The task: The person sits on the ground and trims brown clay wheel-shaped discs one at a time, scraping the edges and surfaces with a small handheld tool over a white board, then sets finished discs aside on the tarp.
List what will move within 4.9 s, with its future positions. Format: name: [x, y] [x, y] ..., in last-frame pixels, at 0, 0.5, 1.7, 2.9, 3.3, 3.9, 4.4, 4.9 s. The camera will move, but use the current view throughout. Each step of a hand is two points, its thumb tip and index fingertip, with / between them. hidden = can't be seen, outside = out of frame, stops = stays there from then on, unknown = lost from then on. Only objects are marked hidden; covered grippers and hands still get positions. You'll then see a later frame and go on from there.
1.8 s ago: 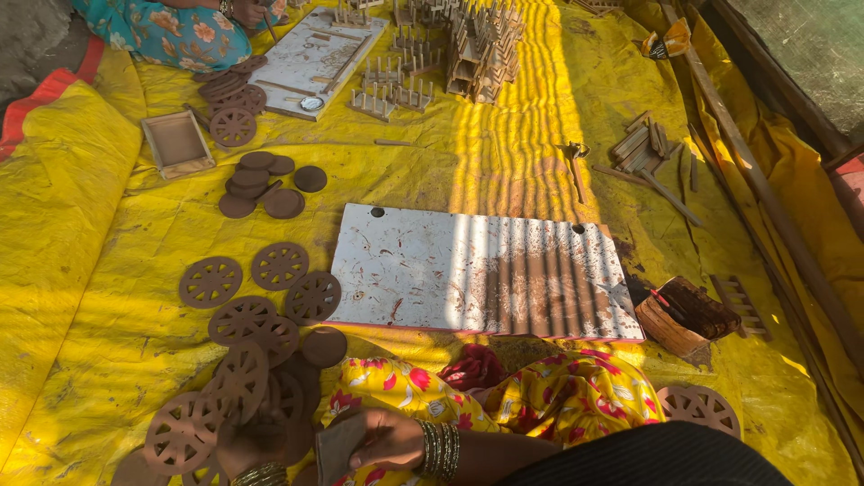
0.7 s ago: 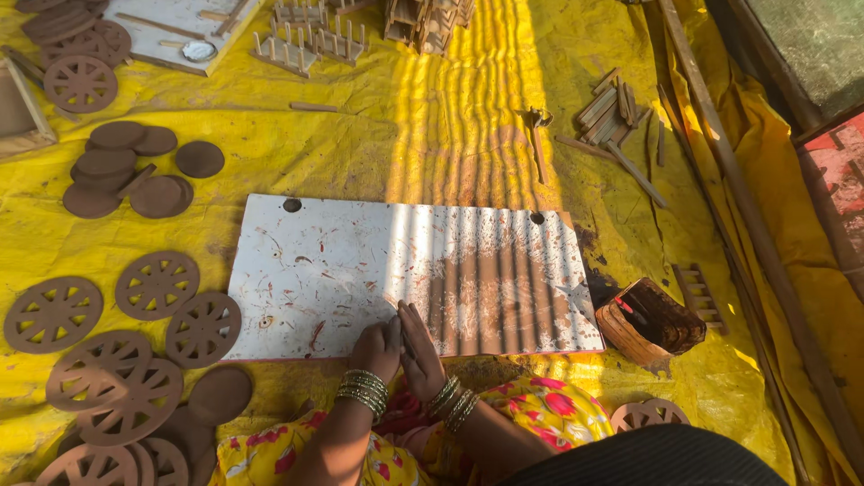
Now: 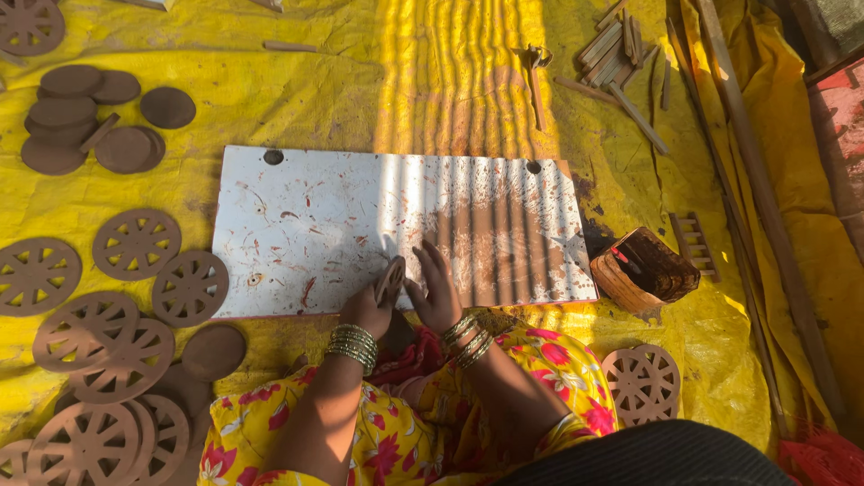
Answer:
small piece of sandpaper: [416, 294] [402, 301] [403, 288] [412, 274] hidden hidden hidden [404, 267]
left hand: [393, 292]/[389, 278] [388, 285]/[384, 274] [396, 303]/[402, 285] [400, 302]/[402, 284] [400, 303]/[401, 294] [405, 298]/[409, 288] [400, 306]/[403, 280] [401, 309]/[402, 278]
right hand: [403, 289]/[408, 256] [405, 306]/[405, 296] [404, 291]/[395, 274] [412, 263]/[397, 265] [398, 275]/[389, 271] [390, 281]/[381, 274] [401, 264]/[388, 262] [412, 250]/[397, 251]

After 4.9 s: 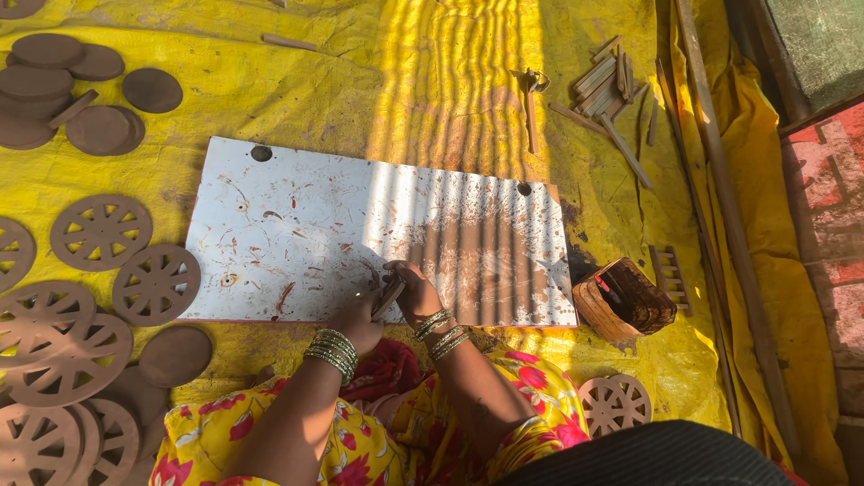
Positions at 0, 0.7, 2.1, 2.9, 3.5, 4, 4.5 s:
brown spoked clay wheel: [387, 297] [375, 298] [369, 303] hidden hidden [392, 289] [369, 292]
small piece of sandpaper: [389, 279] [380, 278] hidden hidden hidden [395, 271] [411, 304]
left hand: [381, 322]/[384, 290] [377, 318]/[381, 290] [375, 318]/[378, 294] [380, 311]/[387, 291] [385, 316]/[387, 293] [387, 314]/[387, 283] [379, 292]/[377, 259]
right hand: [399, 262]/[382, 261] [387, 266]/[370, 267] [370, 277]/[364, 274] [367, 275]/[361, 275] [370, 280]/[366, 275] [398, 255]/[380, 257] [400, 316]/[395, 278]

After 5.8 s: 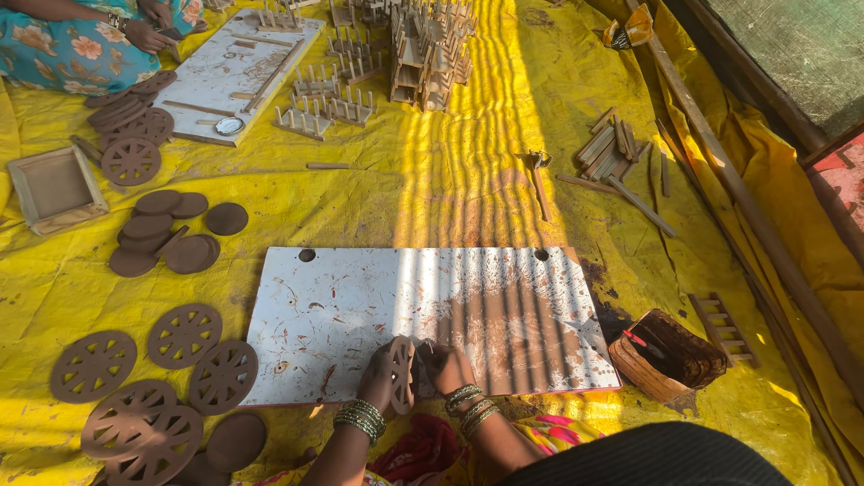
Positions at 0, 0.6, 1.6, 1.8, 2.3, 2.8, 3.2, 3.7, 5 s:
small piece of sandpaper: [424, 362] [413, 367] [403, 367] [410, 365] [409, 366] [385, 396] [413, 371] [403, 355] [401, 376]
left hand: [386, 348]/[403, 345] [383, 348]/[393, 338] [379, 352]/[388, 351] [377, 352]/[386, 350] [376, 351]/[385, 351] [373, 351]/[386, 352] [381, 349]/[397, 352] [381, 345]/[394, 345] [369, 345]/[380, 338]
right hand: [420, 357]/[423, 353] [410, 367]/[407, 367] [405, 374]/[404, 372] [406, 372]/[403, 369] [406, 373]/[406, 366] [397, 398]/[386, 380] [416, 374]/[409, 356] [410, 365]/[401, 345] [412, 393]/[392, 363]

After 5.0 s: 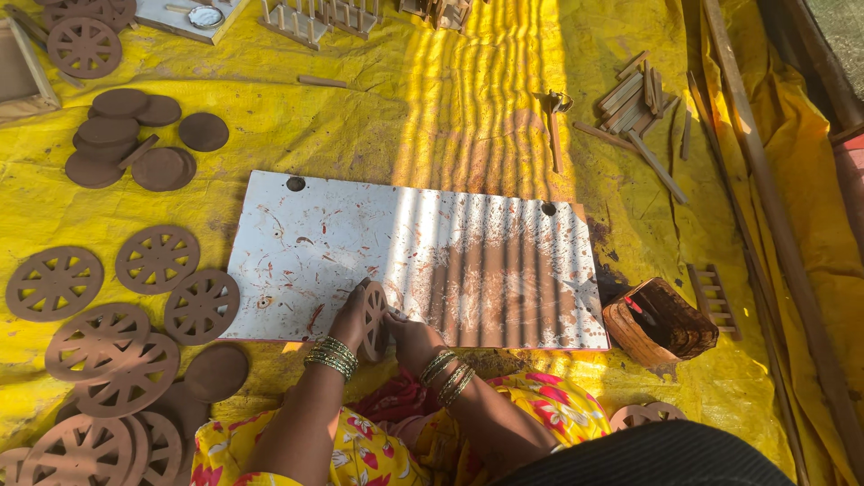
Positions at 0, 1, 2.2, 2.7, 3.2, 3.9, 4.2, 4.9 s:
small piece of sandpaper: [391, 321] [397, 314] [408, 299] [393, 316] [389, 320] [401, 307] [371, 339] [368, 346]
left hand: [359, 286]/[371, 280] [376, 292]/[387, 288] [359, 289]/[371, 283] [359, 286]/[369, 282] [367, 292]/[371, 282] [359, 288]/[363, 280] [364, 286]/[367, 273] [354, 282]/[357, 269]
right hand: [402, 339]/[383, 308] [402, 324]/[391, 289] [398, 306]/[391, 287] [385, 325]/[381, 301] [399, 337]/[384, 307] [402, 324]/[387, 302] [383, 353]/[373, 321] [382, 368]/[372, 328]

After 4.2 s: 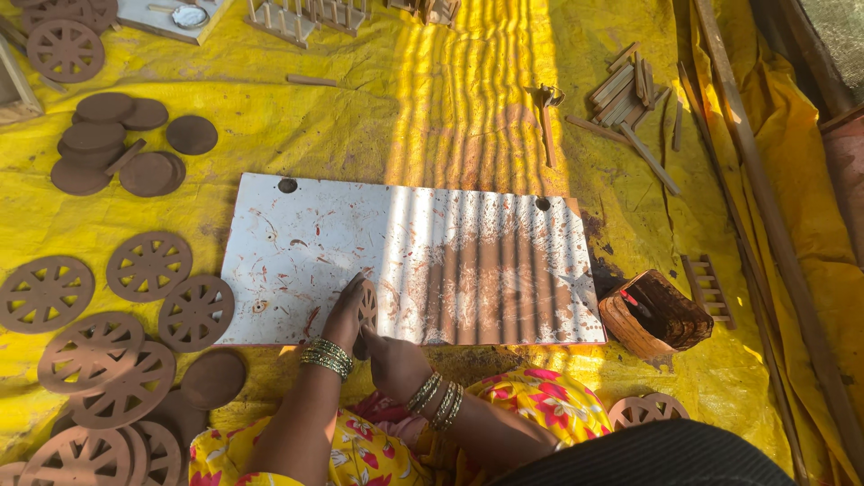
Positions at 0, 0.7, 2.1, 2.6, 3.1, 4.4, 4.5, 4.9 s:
brown spoked clay wheel: [365, 315] [363, 312] [348, 314] [347, 312] [345, 310] [368, 315] stops
small piece of sandpaper: [369, 340] [365, 347] hidden hidden hidden [372, 337] [373, 342] [380, 316]
left hand: [360, 287]/[363, 274] [349, 283]/[352, 270] [341, 277]/[344, 271] unknown
right hand: [381, 354]/[370, 322] [380, 369]/[369, 329] [365, 363]/[361, 313] unknown

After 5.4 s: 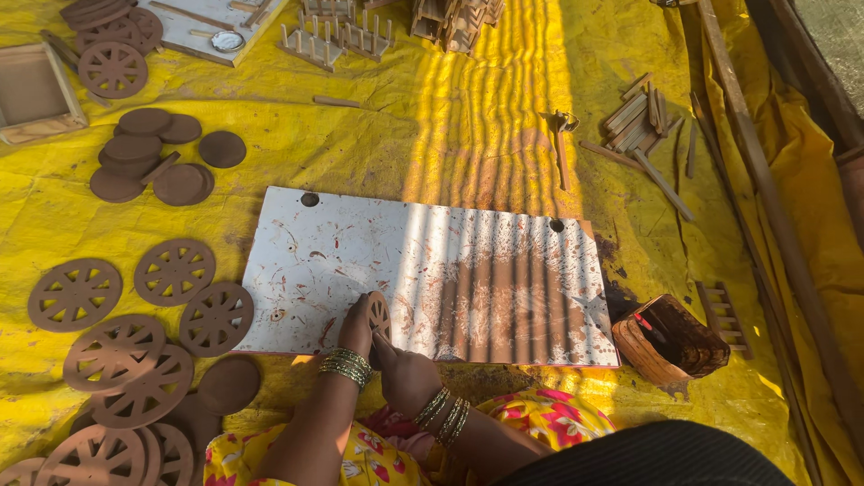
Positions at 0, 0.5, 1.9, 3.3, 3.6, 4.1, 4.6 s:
small piece of sandpaper: [381, 350] [394, 334] hidden [382, 348] [406, 322] [377, 349] [396, 327]
left hand: [361, 294]/[375, 297] [376, 297]/[385, 295] [399, 311]/[398, 292] [370, 298]/[381, 296] [375, 303]/[381, 295] [360, 300]/[370, 297] [385, 301]/[388, 292]
right hand: [387, 372]/[378, 334] [397, 348]/[388, 322] [396, 350]/[398, 331] [383, 358]/[376, 332] [407, 340]/[390, 313] [376, 368]/[370, 334] [396, 340]/[390, 312]

